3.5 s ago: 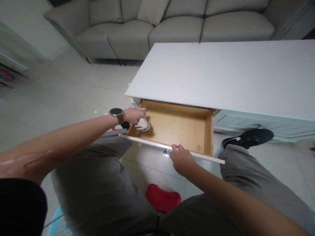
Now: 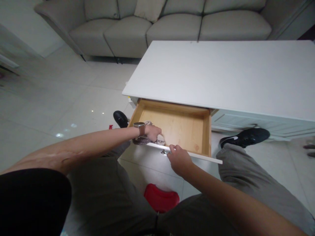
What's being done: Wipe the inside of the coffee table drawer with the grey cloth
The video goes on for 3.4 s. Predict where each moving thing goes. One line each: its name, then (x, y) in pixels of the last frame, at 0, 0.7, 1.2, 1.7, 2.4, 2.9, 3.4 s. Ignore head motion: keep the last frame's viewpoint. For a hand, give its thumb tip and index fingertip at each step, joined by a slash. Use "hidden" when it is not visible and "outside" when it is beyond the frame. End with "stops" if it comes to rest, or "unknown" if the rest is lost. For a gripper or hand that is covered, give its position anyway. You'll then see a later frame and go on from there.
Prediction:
grey patterned cloth: (150, 136) (156, 138) (175, 143) (201, 150) (145, 134) (149, 124) (163, 119)
left hand: (153, 141)/(156, 142) (159, 143)/(162, 143) (179, 148)/(181, 148) (206, 155)/(206, 153) (144, 138)/(145, 137) (153, 124)/(155, 121) (168, 131)/(171, 117)
right hand: (172, 156)/(171, 157) (183, 169)/(184, 163) (179, 179)/(178, 181) (174, 184)/(174, 186) (173, 185)/(174, 185) (172, 185)/(172, 184) (172, 186)/(172, 187)

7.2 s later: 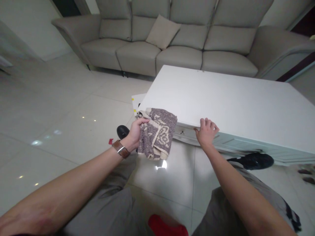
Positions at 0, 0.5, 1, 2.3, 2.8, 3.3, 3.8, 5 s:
grey patterned cloth: (157, 133) (197, 138) (211, 139) (201, 148) (203, 146) (199, 143) (196, 141) (196, 146)
left hand: (150, 121)/(155, 118) (186, 122)/(192, 123) (187, 142)/(196, 127) (194, 150)/(196, 133) (197, 142)/(199, 130) (198, 136)/(195, 132) (194, 134)/(194, 129) (187, 134)/(188, 129)
right hand: (198, 128)/(201, 119) (201, 134)/(197, 130) (216, 132)/(215, 128) (204, 140)/(197, 130) (201, 143)/(200, 126) (193, 150)/(200, 128) (192, 151)/(187, 144) (209, 142)/(208, 139)

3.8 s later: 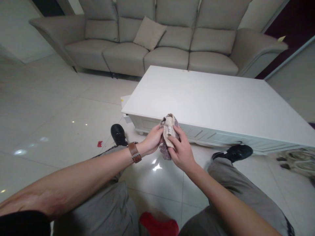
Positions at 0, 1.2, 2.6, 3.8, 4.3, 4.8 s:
grey patterned cloth: (169, 135) (168, 140) (203, 106) (201, 107) stops
left hand: (171, 129)/(172, 125) (167, 131)/(168, 126) (161, 119)/(160, 115) (165, 197)/(177, 194) unknown
right hand: (169, 146)/(165, 140) (183, 136)/(182, 133) (207, 109)/(203, 111) (158, 162)/(165, 174) (157, 181)/(160, 196) (156, 176)/(160, 192)

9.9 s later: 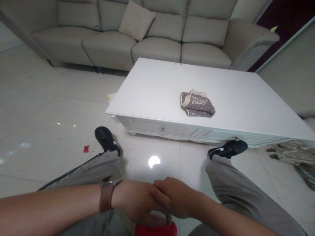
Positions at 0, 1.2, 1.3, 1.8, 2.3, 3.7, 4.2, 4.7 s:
wooden drawer with white front: (163, 128) (163, 128) (163, 128) (163, 128) (163, 128) (161, 135) (161, 143) (162, 142)
left hand: (159, 228)/(176, 227) (159, 229)/(175, 228) (159, 229)/(175, 228) (157, 228)/(175, 225) (151, 202)/(161, 197) (144, 155)/(149, 141) (144, 158)/(144, 153) (144, 156)/(145, 153)
right hand: (148, 192)/(157, 201) (148, 192)/(157, 200) (148, 192)/(157, 200) (148, 192)/(157, 200) (154, 178)/(160, 178) (159, 161)/(159, 148) (159, 173)/(158, 163) (178, 155)/(175, 153)

